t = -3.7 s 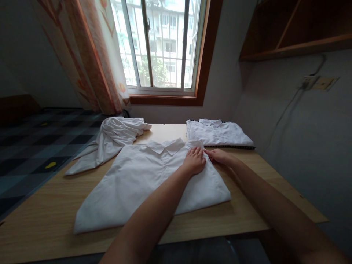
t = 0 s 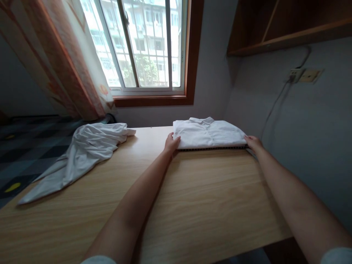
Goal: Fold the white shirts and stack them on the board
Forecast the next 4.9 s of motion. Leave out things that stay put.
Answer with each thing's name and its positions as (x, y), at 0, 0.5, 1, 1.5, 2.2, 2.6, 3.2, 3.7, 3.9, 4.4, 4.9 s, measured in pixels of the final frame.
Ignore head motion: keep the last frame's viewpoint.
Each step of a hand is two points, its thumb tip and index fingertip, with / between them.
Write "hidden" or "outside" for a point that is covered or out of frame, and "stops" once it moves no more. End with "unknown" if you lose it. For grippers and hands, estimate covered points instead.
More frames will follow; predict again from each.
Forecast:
loose white long-sleeved shirt: (91, 148) (91, 148) (91, 148) (91, 148) (91, 148) (91, 148) (91, 150) (106, 170) (120, 181) (120, 192) (127, 186)
left hand: (180, 137)/(175, 132) (186, 142)/(188, 134) (192, 138)/(187, 137) (196, 135)/(191, 132) (176, 139)/(178, 133) (135, 153)/(136, 140) (96, 161)/(97, 163) (105, 199)/(110, 199) (110, 225)/(122, 220) (34, 251)/(30, 260) (31, 217)/(53, 202)
right hand: (244, 136)/(244, 137) (230, 131)/(229, 128) (202, 138)/(206, 134) (203, 139)/(206, 134) (208, 139)/(207, 136) (208, 140)/(207, 138) (162, 175)/(157, 171) (164, 170)/(164, 157) (166, 168)/(169, 151) (188, 148)/(186, 145) (198, 140)/(198, 134)

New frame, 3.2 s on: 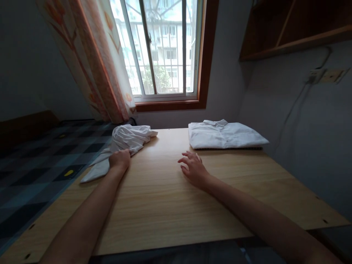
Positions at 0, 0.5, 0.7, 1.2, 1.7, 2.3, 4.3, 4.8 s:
loose white long-sleeved shirt: (124, 144) (140, 159) (150, 168) (152, 175) (156, 172) (161, 169) (164, 187) (166, 190)
left hand: (130, 153)/(129, 155) (142, 179)/(144, 182) (149, 197)/(155, 197) (107, 203)/(102, 211) (100, 184)/(109, 178) (165, 192)/(175, 181) (142, 146)/(141, 149) (167, 163)/(156, 145)
right hand: (182, 167)/(178, 163) (183, 163)/(183, 152) (186, 162)/(188, 147) (205, 144)/(203, 142) (214, 137)/(214, 133) (210, 144)/(213, 132) (198, 158)/(200, 160) (198, 150)/(201, 155)

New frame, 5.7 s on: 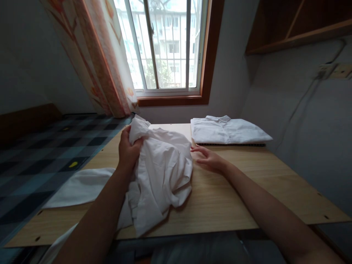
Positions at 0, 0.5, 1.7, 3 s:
loose white long-sleeved shirt: (161, 172) (161, 175) (167, 172) (168, 179)
left hand: (143, 138)/(134, 126) (145, 138)/(137, 126) (151, 143)/(146, 131) (151, 157)/(153, 143)
right hand: (196, 161)/(191, 152) (188, 159)/(188, 159) (198, 147)/(195, 145) unknown

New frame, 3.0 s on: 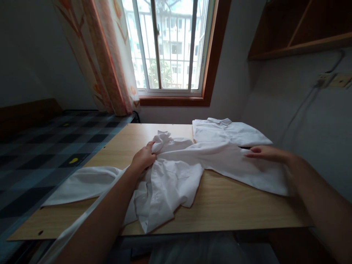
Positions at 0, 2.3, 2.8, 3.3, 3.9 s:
loose white long-sleeved shirt: (169, 178) (180, 203) (184, 211) (186, 215) (186, 199)
left hand: (154, 156)/(155, 142) (150, 160)/(148, 160) unknown

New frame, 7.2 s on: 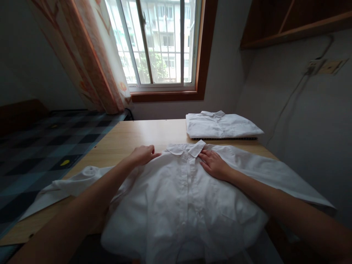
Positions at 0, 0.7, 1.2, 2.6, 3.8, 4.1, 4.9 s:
loose white long-sleeved shirt: (184, 198) (177, 199) (180, 202) (182, 197) stops
left hand: (160, 154)/(153, 156) (154, 144)/(158, 142) (174, 151)/(172, 152) (185, 149)/(181, 151) (183, 149)/(182, 146) (183, 148)/(184, 142) (190, 153)/(193, 147)
right hand: (201, 162)/(197, 155) (193, 163)/(189, 157) (195, 165)/(189, 159) (209, 154)/(208, 147) (205, 153)/(205, 145) (207, 157)/(209, 149) (206, 154)/(208, 147)

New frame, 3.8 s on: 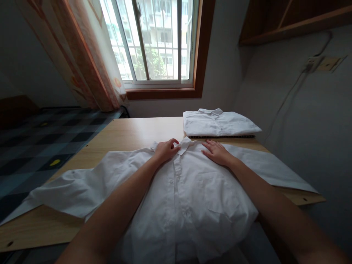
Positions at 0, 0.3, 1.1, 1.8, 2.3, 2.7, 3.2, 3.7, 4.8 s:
left hand: (179, 147)/(178, 145) (179, 147)/(180, 140) (186, 152)/(189, 145) (186, 159)/(188, 148) (184, 159)/(187, 149) (169, 140)/(175, 139) (156, 146)/(160, 144) (161, 149)/(160, 144) (169, 153)/(169, 154)
right hand: (202, 151)/(202, 143) (204, 155)/(206, 147) (203, 153)/(205, 145) (204, 149)/(205, 143) (204, 149)/(205, 143) (183, 142)/(180, 143) (176, 151)/(171, 150) (177, 151)/(174, 151) (176, 149)/(173, 148)

